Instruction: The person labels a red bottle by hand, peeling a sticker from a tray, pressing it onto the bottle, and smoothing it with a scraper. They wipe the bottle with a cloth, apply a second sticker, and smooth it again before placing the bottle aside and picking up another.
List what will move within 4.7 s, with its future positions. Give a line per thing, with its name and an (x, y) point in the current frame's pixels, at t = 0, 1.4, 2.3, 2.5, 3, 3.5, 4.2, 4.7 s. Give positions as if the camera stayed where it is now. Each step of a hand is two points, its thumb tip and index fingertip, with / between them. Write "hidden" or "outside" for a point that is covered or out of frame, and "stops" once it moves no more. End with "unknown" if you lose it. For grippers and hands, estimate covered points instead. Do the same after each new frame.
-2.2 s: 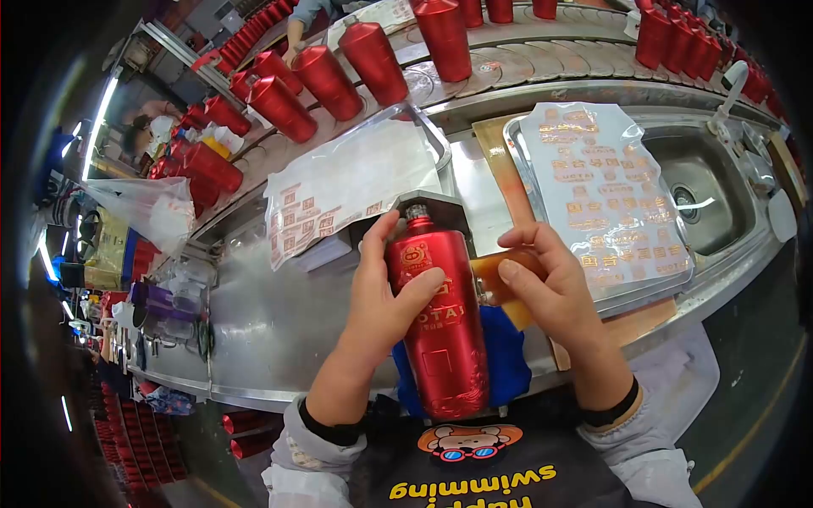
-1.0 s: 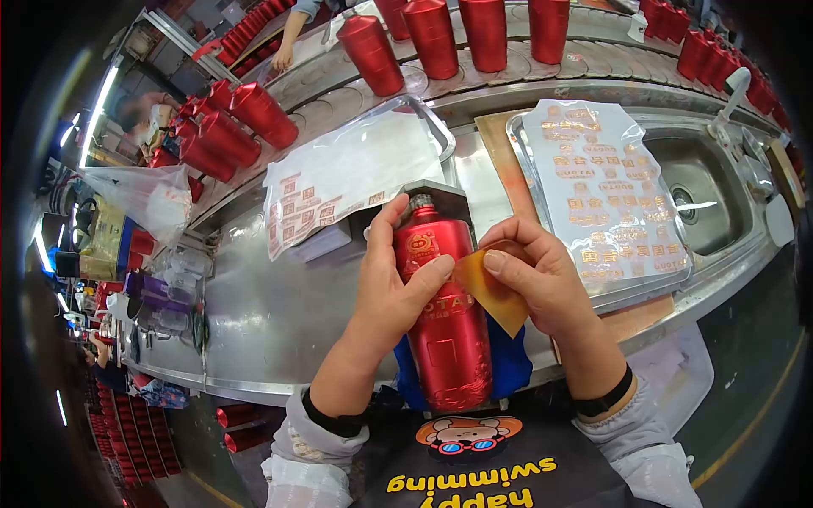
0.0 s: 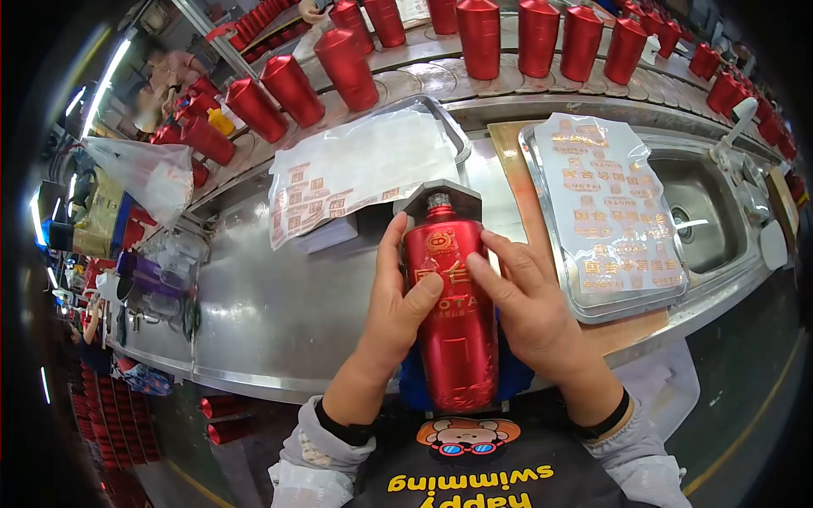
red bottle with gold lettering: (452, 309) (453, 312) (453, 309) (456, 309) (457, 309) (452, 308) (443, 309) (429, 312)
left hand: (436, 271)/(408, 218) (414, 254)/(414, 216) (453, 259)/(423, 212) (469, 262)/(426, 210) (472, 259)/(427, 206) (424, 229)/(429, 210) (403, 274)/(393, 215) (433, 354)/(409, 271)
right hand: (499, 296)/(474, 256) (499, 304)/(465, 270) (514, 296)/(489, 246) (516, 297)/(494, 248) (518, 304)/(495, 253) (499, 297)/(458, 253) (471, 265)/(469, 237) (465, 231)/(467, 207)

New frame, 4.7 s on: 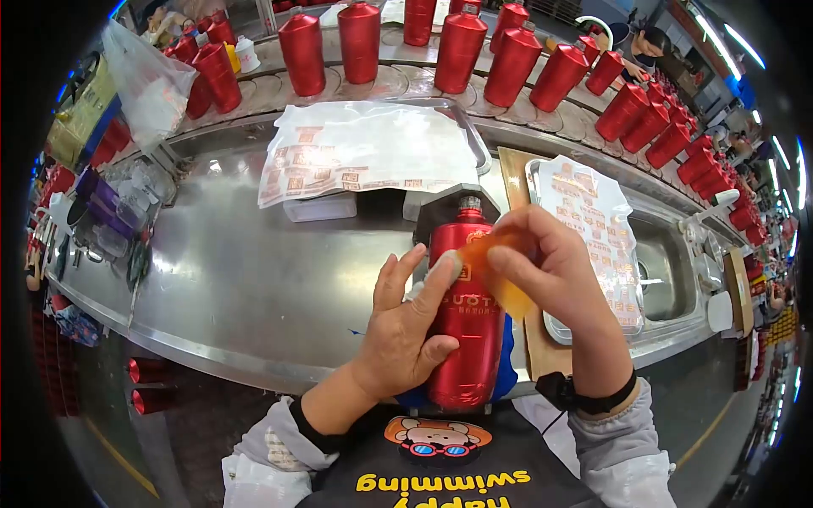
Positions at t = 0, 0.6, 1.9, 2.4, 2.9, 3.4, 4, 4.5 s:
orange plastic scraper: (498, 271) (525, 296) (533, 307) (533, 301) (531, 301) (551, 306) (519, 204) hidden
left hand: (464, 350)/(447, 265) (463, 398)/(428, 306) (453, 242)/(437, 214) (457, 250)/(442, 209) (463, 265)/(446, 205) (485, 324)/(500, 267) (470, 294)/(448, 217) (456, 387)/(427, 309)
right hand: (510, 240)/(514, 219) (531, 277)/(533, 269) (530, 295)/(533, 286) (532, 289)/(535, 282) (531, 291)/(534, 282) (550, 296)/(552, 288) (512, 233)/(517, 230) (475, 368)/(478, 359)

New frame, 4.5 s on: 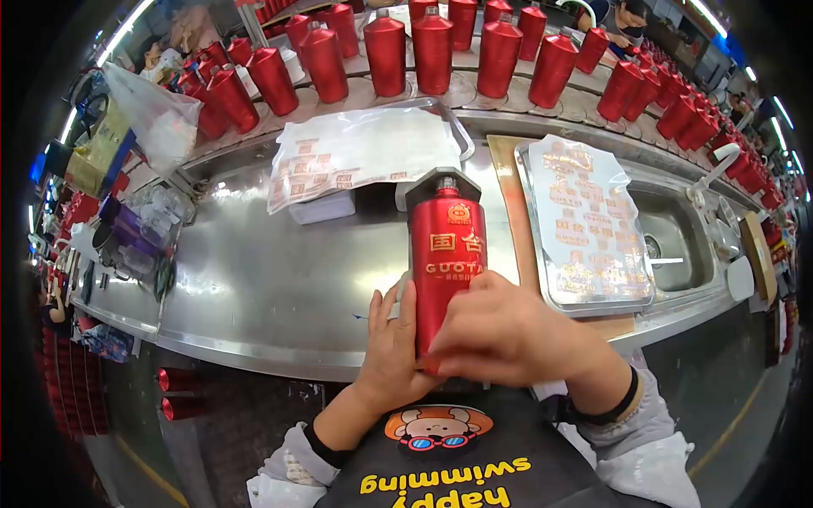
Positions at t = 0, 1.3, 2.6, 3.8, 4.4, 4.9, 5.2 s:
orange plastic scraper: hidden (568, 280) (567, 251) (526, 205) hidden hidden hidden
square gold seal sticker: hidden hidden hidden (496, 197) (502, 218) (507, 235) (510, 245)
left hand: (452, 361)/(410, 281) (403, 208)/(413, 186) (280, 136)/(279, 138) (482, 205)/(482, 193) (461, 204)/(459, 165) (420, 246)/(416, 222) (407, 243)/(421, 219)
right hand: (448, 327)/(449, 316) (581, 262)/(581, 244) (574, 243)/(560, 228) (509, 203)/(516, 194) (550, 149)/(557, 145) (546, 166)/(549, 163) (529, 238)/(540, 233)

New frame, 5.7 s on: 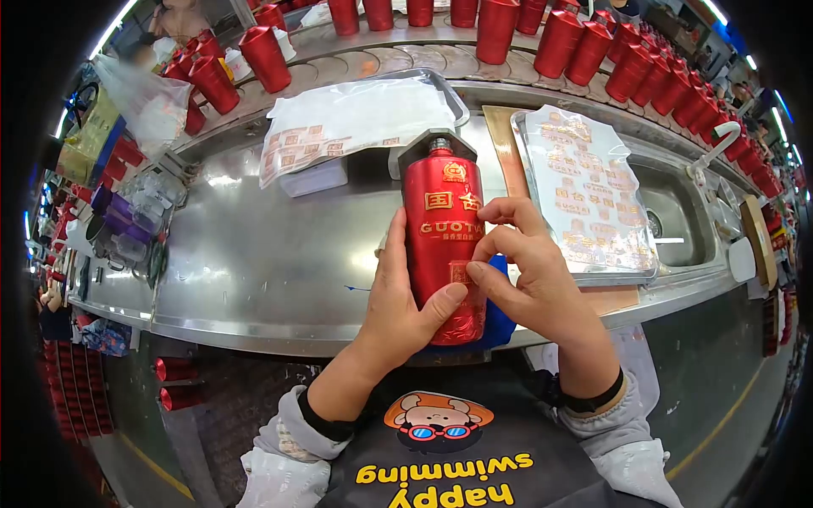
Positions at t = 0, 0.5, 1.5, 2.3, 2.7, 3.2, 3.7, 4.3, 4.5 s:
left hand: (464, 287)/(401, 214) (451, 265)/(403, 206) (471, 272)/(404, 198) (472, 301)/(403, 209) (471, 294)/(402, 210) (465, 290)/(402, 212) (465, 289)/(403, 215) (462, 264)/(407, 203) (469, 285)/(403, 208)
right hand: (475, 270)/(485, 264) (472, 281)/(488, 267) (477, 293)/(491, 273) (472, 311)/(492, 276) (472, 308)/(492, 275) (473, 310)/(492, 275) (474, 311)/(492, 276) (479, 296)/(493, 275) (480, 292)/(492, 274)

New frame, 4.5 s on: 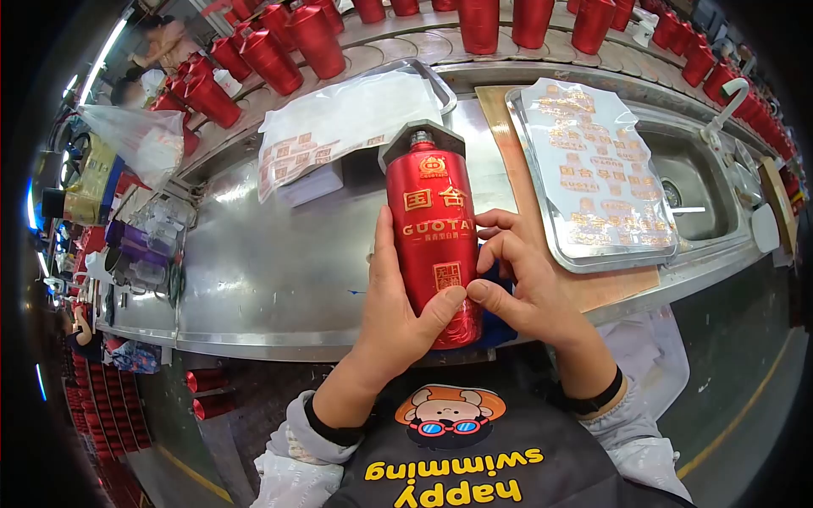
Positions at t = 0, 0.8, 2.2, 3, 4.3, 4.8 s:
left hand: (455, 285)/(383, 210) (442, 265)/(389, 203) (440, 293)/(390, 216) (468, 350)/(468, 267) (436, 338)/(405, 282) (451, 351)/(406, 281)
right hand: (468, 291)/(483, 270) (513, 257)/(498, 218) (498, 316)/(469, 306) (504, 313)/(477, 299) (470, 304)/(471, 292) (489, 294)/(488, 282)

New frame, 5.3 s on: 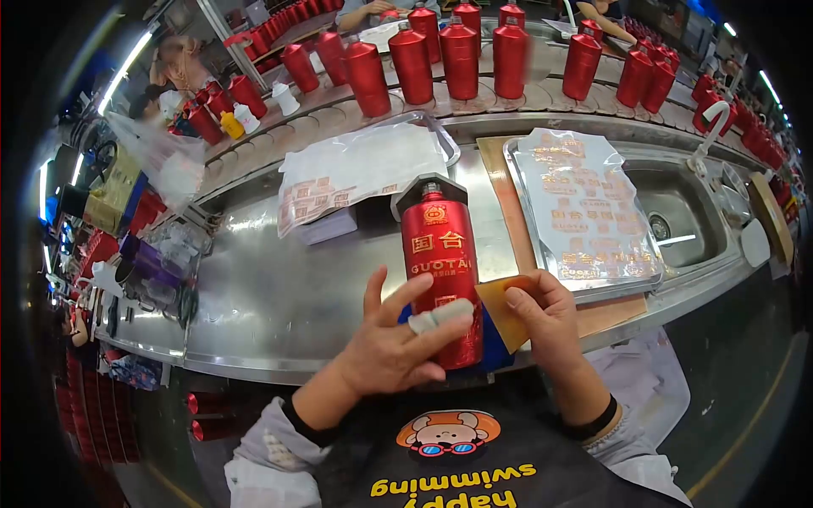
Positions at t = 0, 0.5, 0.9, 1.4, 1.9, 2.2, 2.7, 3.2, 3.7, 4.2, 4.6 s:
red bottle with gold lettering: (442, 279) (446, 275) (440, 273) (430, 272) (436, 278) (436, 278) (436, 278) (442, 299) (218, 469) (214, 459) (221, 454)
orange plastic scraper: (507, 310) (515, 290) (492, 272) (489, 299) (487, 325) (510, 311) (554, 289) hidden hidden hidden hidden
square gold seal sticker: (446, 302) (447, 306) (443, 304) (443, 302) (442, 299) (442, 302) (441, 305) (453, 340) (225, 468) hidden hidden
left hand: (451, 371)/(461, 314) (454, 299)/(470, 254) (427, 234)/(435, 190) (390, 300)/(376, 250) (439, 373)/(443, 314) (446, 363)/(460, 315) (395, 341)/(398, 302) (421, 198)/(439, 210) (174, 472)/(175, 454) (197, 458)/(197, 464) (204, 456)/(201, 460)
right hand: (509, 293)/(505, 284) (519, 274)/(516, 266) (483, 259)/(483, 248) (454, 300)/(445, 291) (490, 310)/(487, 298) (517, 292)/(515, 282) (562, 272)/(556, 250) (481, 75)/(464, 68) (382, 99)/(363, 95) (383, 153)/(377, 148) (396, 128)/(398, 117)

